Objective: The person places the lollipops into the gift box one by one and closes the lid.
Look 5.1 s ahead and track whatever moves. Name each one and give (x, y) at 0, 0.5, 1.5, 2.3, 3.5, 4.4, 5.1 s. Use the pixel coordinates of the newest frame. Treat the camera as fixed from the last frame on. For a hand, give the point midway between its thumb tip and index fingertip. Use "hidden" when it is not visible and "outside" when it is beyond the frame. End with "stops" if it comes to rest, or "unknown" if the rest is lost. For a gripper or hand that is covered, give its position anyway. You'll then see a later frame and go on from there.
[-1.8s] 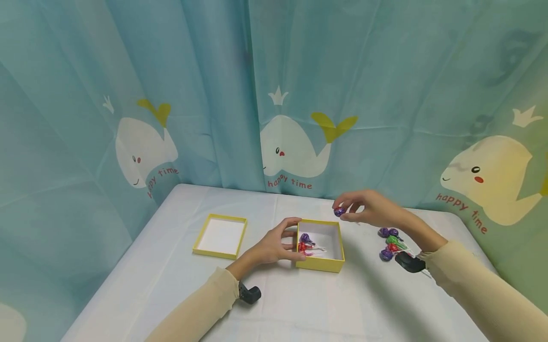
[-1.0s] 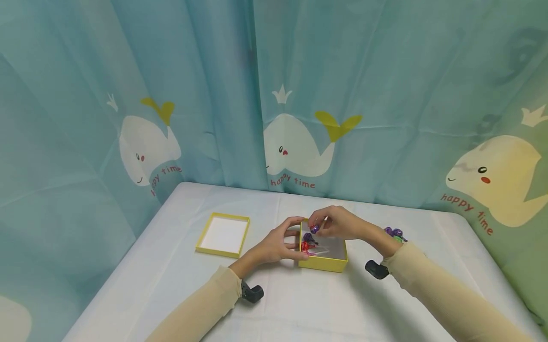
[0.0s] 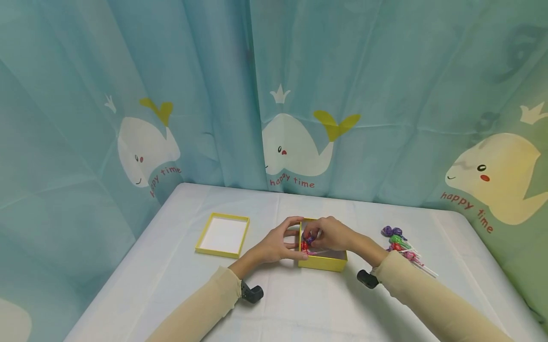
right hand: (308, 244) (308, 244) (308, 240) (337, 226) (388, 224) (396, 230) (396, 233)

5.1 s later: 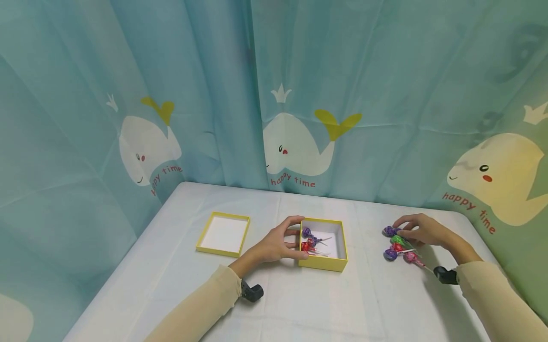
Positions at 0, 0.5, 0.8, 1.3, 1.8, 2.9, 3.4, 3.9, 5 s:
purple lollipop: (398, 231) (398, 230) (398, 231) (400, 229) (401, 213) (367, 202) (341, 207) (325, 215) (311, 244)
right hand: (397, 234) (397, 234) (397, 234) (400, 231) (400, 215) (367, 206) (341, 211) (325, 219) (310, 247)

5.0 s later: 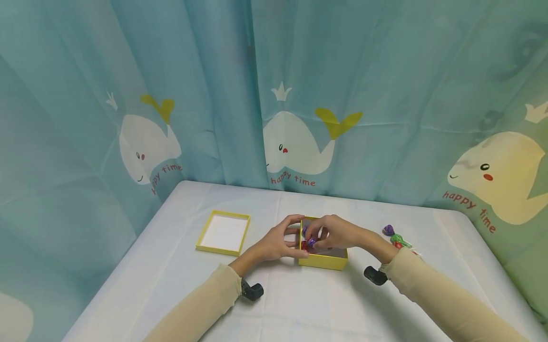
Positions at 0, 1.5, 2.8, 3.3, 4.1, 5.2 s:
right hand: (310, 245) (309, 251) (322, 232) (339, 228) (380, 242) (392, 257)

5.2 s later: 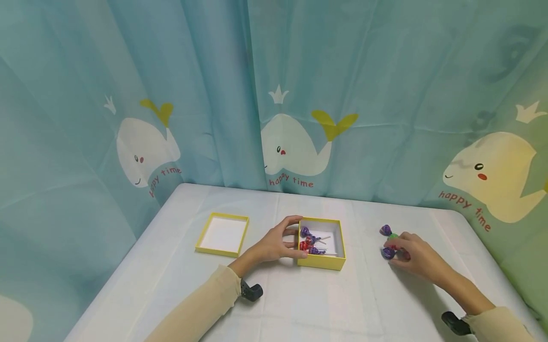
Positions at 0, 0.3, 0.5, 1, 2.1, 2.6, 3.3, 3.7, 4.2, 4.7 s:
purple lollipop: (388, 253) (387, 253) (387, 252) (388, 247) (371, 222) (353, 215) (324, 218) (315, 224) (309, 235) (307, 240)
right hand: (389, 257) (388, 257) (389, 257) (389, 252) (369, 227) (351, 220) (323, 221) (314, 228) (309, 238) (307, 243)

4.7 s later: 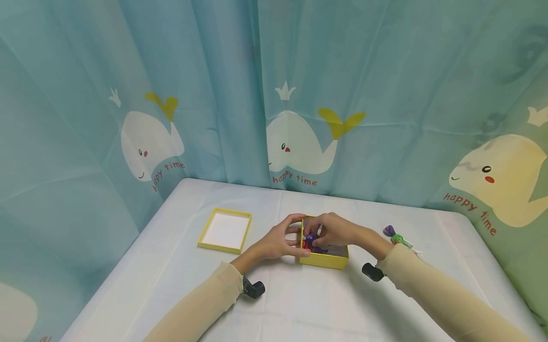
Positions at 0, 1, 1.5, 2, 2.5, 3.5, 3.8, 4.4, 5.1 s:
right hand: (310, 242) (310, 246) (317, 237) (343, 227) (378, 231) (411, 257) stops

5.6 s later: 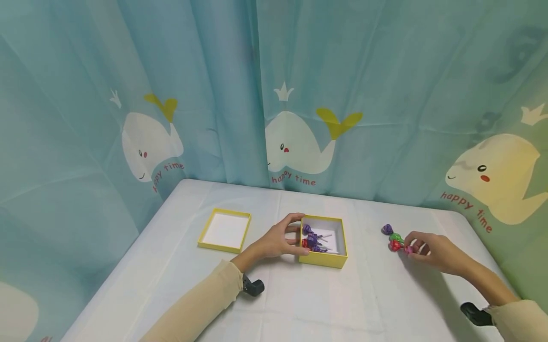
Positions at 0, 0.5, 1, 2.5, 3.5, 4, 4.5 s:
pink lollipop: (409, 250) (401, 231) (386, 210) (318, 224) (309, 229) stops
right hand: (408, 256) (402, 236) (384, 216) (316, 226) (307, 232) stops

